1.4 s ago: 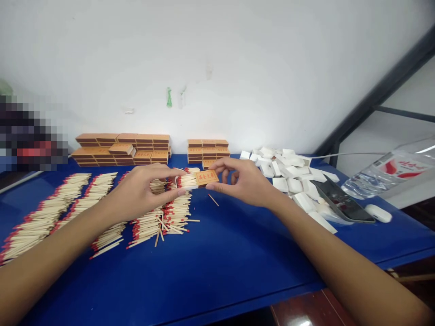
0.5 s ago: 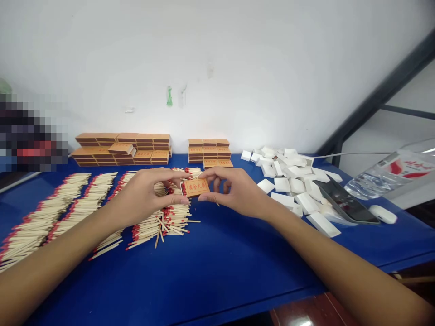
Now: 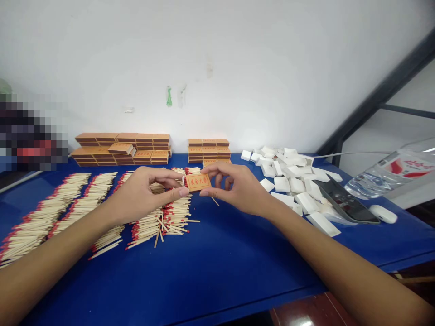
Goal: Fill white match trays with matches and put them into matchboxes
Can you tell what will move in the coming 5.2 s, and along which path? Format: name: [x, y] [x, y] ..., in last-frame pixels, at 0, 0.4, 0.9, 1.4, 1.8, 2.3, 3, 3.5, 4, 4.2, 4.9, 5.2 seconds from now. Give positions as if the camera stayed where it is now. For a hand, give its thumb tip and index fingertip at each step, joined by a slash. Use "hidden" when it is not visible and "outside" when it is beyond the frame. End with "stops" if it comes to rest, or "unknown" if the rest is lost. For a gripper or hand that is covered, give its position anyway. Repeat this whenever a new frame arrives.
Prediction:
orange matchbox sleeve: [198, 182] [194, 191] [199, 178] [196, 181] [208, 162] [187, 159] [190, 161] [193, 161] stops
white match tray: [185, 183] [196, 181] [210, 178] [208, 182] [219, 161] hidden hidden hidden hidden hidden hidden hidden
left hand: [190, 192]/[188, 186] [192, 203]/[190, 190] [189, 182]/[188, 191] [194, 193]/[189, 193] [177, 183]/[180, 173] [169, 178]/[172, 172] [170, 178]/[172, 173] [188, 161]/[185, 165] [189, 158]/[182, 167] [189, 159]/[183, 167] [194, 161]/[185, 169] [192, 162]/[185, 169]
right hand: [201, 195]/[202, 176] [197, 206]/[193, 183] [196, 193]/[201, 171] [195, 196]/[198, 175] [209, 169]/[212, 155] [192, 161]/[192, 157] [199, 159]/[195, 160] [200, 158]/[196, 160] [198, 157]/[195, 161] [197, 159]/[194, 162] [197, 163]/[194, 167] [200, 165]/[196, 163]

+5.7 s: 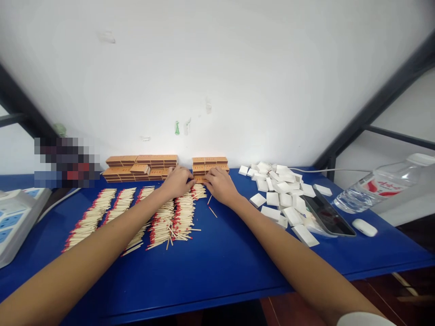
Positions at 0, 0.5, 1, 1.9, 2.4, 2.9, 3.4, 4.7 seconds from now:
left hand: [196, 181]/[193, 185] [198, 181]/[191, 185] [200, 181]/[191, 183] [201, 179]/[189, 184] [201, 180]/[191, 185] [200, 181]/[190, 186] [202, 180]/[190, 185] [163, 189]/[164, 186]
right hand: [204, 182]/[203, 183] [224, 181]/[233, 180] [220, 182]/[231, 179] [218, 182]/[229, 177] [222, 183]/[231, 182] [221, 182]/[229, 178] [220, 182]/[228, 177] [232, 173]/[234, 175]

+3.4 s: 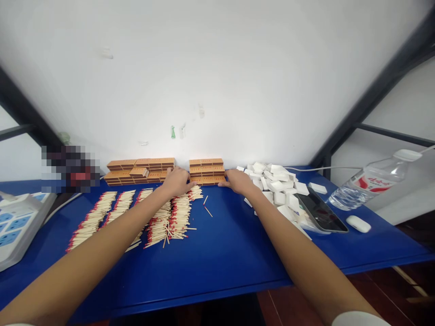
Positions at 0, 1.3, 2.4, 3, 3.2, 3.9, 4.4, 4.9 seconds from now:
orange matchbox sleeve: [139, 172] [139, 172] [155, 176] [203, 248] stops
white match tray: [253, 200] [253, 200] [253, 200] [253, 200] [255, 201] [189, 208] [184, 201] [185, 201]
left hand: [199, 182]/[187, 187] [160, 191]/[161, 189] [161, 184]/[151, 179] [206, 268]/[205, 233] [197, 233]/[197, 213] [188, 222]/[190, 201] [180, 207]/[180, 197] [181, 208]/[180, 196]
right hand: [217, 183]/[224, 179] [227, 174]/[229, 176] [223, 174]/[227, 175] [243, 198]/[259, 196] [247, 204]/[256, 202] [201, 214]/[199, 220] [210, 214]/[219, 209] [214, 206]/[215, 208]

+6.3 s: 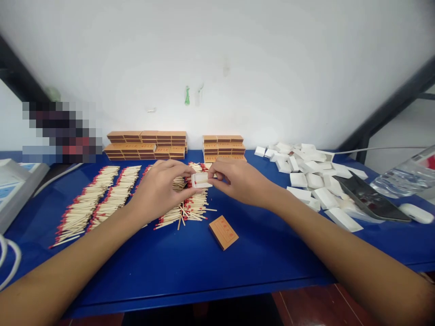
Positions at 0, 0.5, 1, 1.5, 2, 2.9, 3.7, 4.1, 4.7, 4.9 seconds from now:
white match tray: [201, 180] [195, 170] [194, 173] [202, 182] [201, 181] [199, 174] [201, 180] [196, 173] stops
left hand: [202, 191]/[195, 175] [194, 179]/[186, 168] [193, 181]/[187, 169] [204, 191]/[197, 176] [201, 189]/[194, 174] [196, 184]/[190, 170] [203, 189]/[196, 175] [196, 181]/[188, 168] stops
right hand: [213, 180]/[213, 183] [219, 176]/[217, 173] [221, 169]/[224, 170] [208, 180]/[209, 182] [213, 180]/[210, 179] [217, 182]/[217, 184] [208, 177]/[208, 180] [220, 171]/[220, 174] [222, 180]/[224, 182] [217, 179]/[220, 181]

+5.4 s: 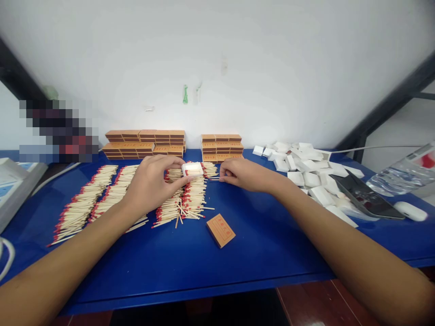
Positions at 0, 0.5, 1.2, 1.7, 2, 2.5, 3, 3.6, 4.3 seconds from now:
white match tray: [192, 169] [193, 170] [196, 176] [199, 178] [191, 168] [192, 170] [199, 178] [194, 171] [193, 171]
left hand: [195, 177]/[185, 167] [194, 178]/[186, 166] [197, 184]/[190, 169] [199, 186]/[192, 172] [193, 176]/[183, 165] [193, 179]/[185, 167] [201, 186]/[193, 172] [196, 179]/[187, 168] [193, 179]/[185, 168]
right hand: [223, 178]/[225, 180] [220, 178]/[221, 177] [217, 167]/[217, 170] [211, 172]/[210, 174] [217, 176]/[217, 176] [221, 168]/[221, 171] [210, 172]/[210, 174] [217, 171]/[217, 173] [222, 174]/[224, 177]

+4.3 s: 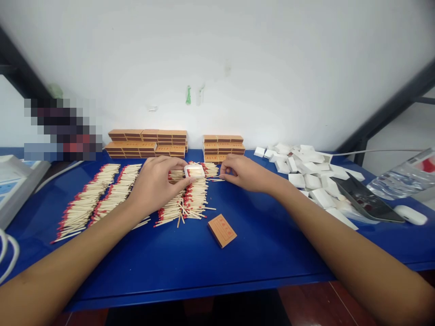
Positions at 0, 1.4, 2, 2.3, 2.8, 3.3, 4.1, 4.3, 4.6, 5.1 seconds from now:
white match tray: [194, 172] [196, 174] [199, 176] [195, 170] [196, 171] [196, 170] [202, 180] [204, 180] [197, 171] [195, 171]
left hand: [195, 179]/[187, 168] [197, 182]/[189, 170] [200, 185]/[194, 172] [197, 179]/[188, 168] [197, 179]/[188, 167] [197, 179]/[188, 168] [203, 188]/[196, 175] [204, 189]/[196, 176] [198, 179]/[189, 167] [198, 178]/[188, 166]
right hand: [224, 175]/[225, 178] [222, 169]/[223, 171] [217, 169]/[218, 172] [223, 176]/[225, 179] [218, 177]/[216, 178] [219, 177]/[220, 180] [211, 175]/[212, 178] [210, 176]/[212, 179] [216, 174]/[216, 176] [217, 176]/[219, 178]

